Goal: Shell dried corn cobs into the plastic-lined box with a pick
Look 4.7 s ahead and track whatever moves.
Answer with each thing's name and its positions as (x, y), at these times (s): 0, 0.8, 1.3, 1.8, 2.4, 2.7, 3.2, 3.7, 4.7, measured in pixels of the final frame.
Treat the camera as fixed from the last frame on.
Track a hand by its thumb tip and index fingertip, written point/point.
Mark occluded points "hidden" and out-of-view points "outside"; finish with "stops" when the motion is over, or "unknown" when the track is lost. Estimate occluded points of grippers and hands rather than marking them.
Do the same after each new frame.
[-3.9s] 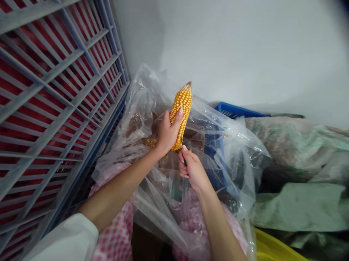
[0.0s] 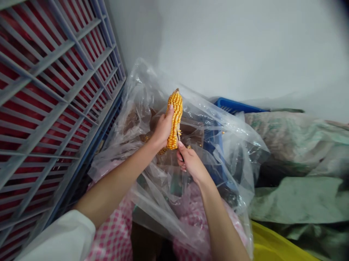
dried yellow corn cob: hidden (181, 116) (185, 117) (180, 129) (189, 130) (189, 132) (188, 134) (193, 142) (198, 155)
green-handled metal pick: (181, 149) (191, 149) (189, 143) (188, 136) (199, 133) (197, 133) (209, 135) (219, 135) (225, 129)
right hand: (179, 141)/(182, 159) (191, 134)/(191, 155) (189, 136)/(190, 156) (188, 137)/(190, 153) (194, 128)/(193, 127) (191, 130)/(190, 136) (213, 127)/(196, 129) (226, 123)/(211, 128) (221, 125)/(212, 130)

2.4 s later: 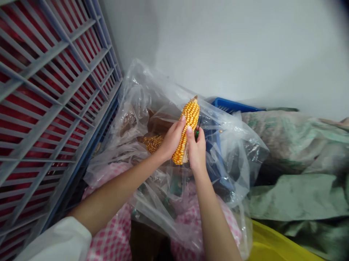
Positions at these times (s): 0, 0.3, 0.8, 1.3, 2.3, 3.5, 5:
dried yellow corn cob: (187, 130) (186, 133) (186, 135) (191, 143) (196, 156) (174, 118) (176, 120)
green-handled metal pick: (197, 133) (195, 134) (207, 136) (216, 136) (223, 129) (192, 141) (197, 145)
left hand: (184, 117)/(192, 123) (185, 119)/(195, 124) (183, 117)/(197, 127) (193, 125)/(207, 139) (209, 148)/(211, 145) (164, 100)/(179, 107) (186, 118)/(175, 110)
right hand: (191, 129)/(191, 128) (189, 131)/(188, 137) (210, 128)/(194, 129) (224, 123)/(209, 128) (218, 126)/(210, 130) (187, 140)/(189, 134) (195, 135)/(193, 131)

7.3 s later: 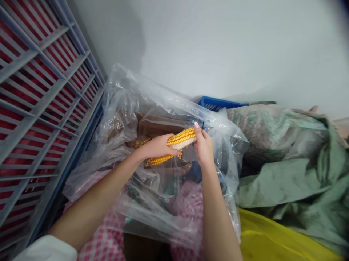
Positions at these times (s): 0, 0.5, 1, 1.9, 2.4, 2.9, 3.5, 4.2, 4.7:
dried yellow corn cob: (173, 145) (172, 147) (171, 144) (176, 147) (175, 148) (173, 137) (179, 146) (178, 154) (181, 147)
green-handled metal pick: (202, 128) (204, 130) (199, 134) (200, 132) (210, 129) (198, 129) (201, 127) (192, 130) (201, 126)
left hand: (179, 154)/(180, 143) (178, 157)/(179, 146) (175, 152)/(175, 143) (178, 155)/(176, 146) (178, 156)/(177, 146) (175, 145)/(172, 137) (184, 153)/(180, 144) (186, 155)/(180, 149) (184, 140)/(184, 137)
right hand: (199, 125)/(190, 131) (198, 125)/(194, 139) (194, 125)/(190, 134) (194, 125)/(192, 138) (207, 123)/(193, 134) (196, 125)/(188, 128) (196, 125)/(187, 131) (190, 128)/(184, 138) (197, 124)/(187, 129)

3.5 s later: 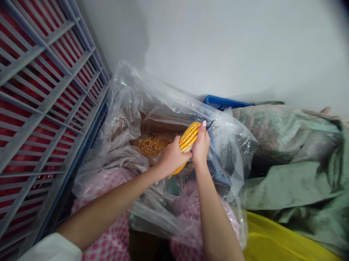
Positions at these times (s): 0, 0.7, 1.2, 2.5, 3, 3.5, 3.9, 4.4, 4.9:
dried yellow corn cob: (185, 146) (183, 153) (187, 147) (180, 137) (172, 125) (177, 127) (179, 136) (171, 131) (175, 128)
green-handled metal pick: (208, 127) (199, 129) (208, 126) hidden (187, 132) (188, 142) (187, 141) (199, 131) (190, 131)
left hand: (190, 153)/(185, 143) (191, 155)/(185, 148) (191, 140)/(190, 137) (183, 127)/(182, 129) (177, 122)/(170, 118) (183, 130)/(176, 123) (184, 133)/(179, 134) (173, 119)/(172, 126) (180, 128)/(174, 124)
right hand: (203, 124)/(193, 130) (196, 128)/(189, 137) (204, 124)/(193, 129) unknown

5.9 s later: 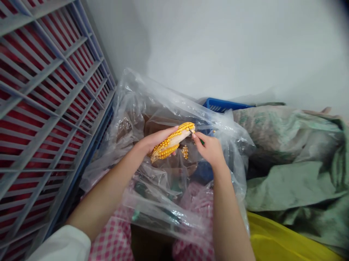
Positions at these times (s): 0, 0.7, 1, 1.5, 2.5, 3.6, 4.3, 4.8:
dried yellow corn cob: hidden (174, 138) (177, 136) (180, 143) (177, 133) hidden (179, 135) (178, 141)
green-handled metal pick: (200, 140) (199, 135) (198, 137) (192, 133) (191, 132) (199, 130) (197, 139) (194, 131)
right hand: (194, 137)/(192, 139) (200, 131)/(197, 144) (196, 135)/(198, 146) (193, 130)/(190, 141) (193, 129)/(190, 143) (199, 129)/(196, 139) (194, 138)/(196, 146) (194, 132)/(194, 142)

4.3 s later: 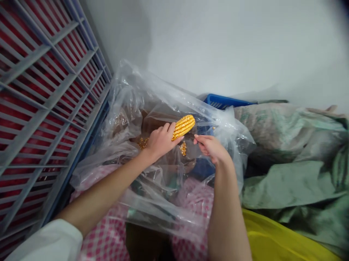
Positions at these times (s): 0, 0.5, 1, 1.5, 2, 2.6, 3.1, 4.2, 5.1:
green-handled metal pick: (196, 136) (193, 128) (190, 133) (188, 129) (186, 130) (185, 133) (183, 135) (195, 141) (189, 134)
left hand: (182, 138)/(175, 125) (180, 125)/(183, 134) (182, 130)/(176, 124) (183, 127)/(181, 128) (181, 127)/(177, 125) (182, 130)/(174, 132) (179, 122)/(177, 128) (186, 134)/(179, 131) (180, 122)/(182, 135)
right hand: (193, 135)/(195, 143) (193, 129)/(193, 140) (190, 132)/(191, 143) (188, 131)/(188, 141) (187, 131)/(188, 142) (184, 135)/(182, 140) (186, 129)/(182, 137) (195, 141)/(196, 151) (189, 134)/(188, 142)

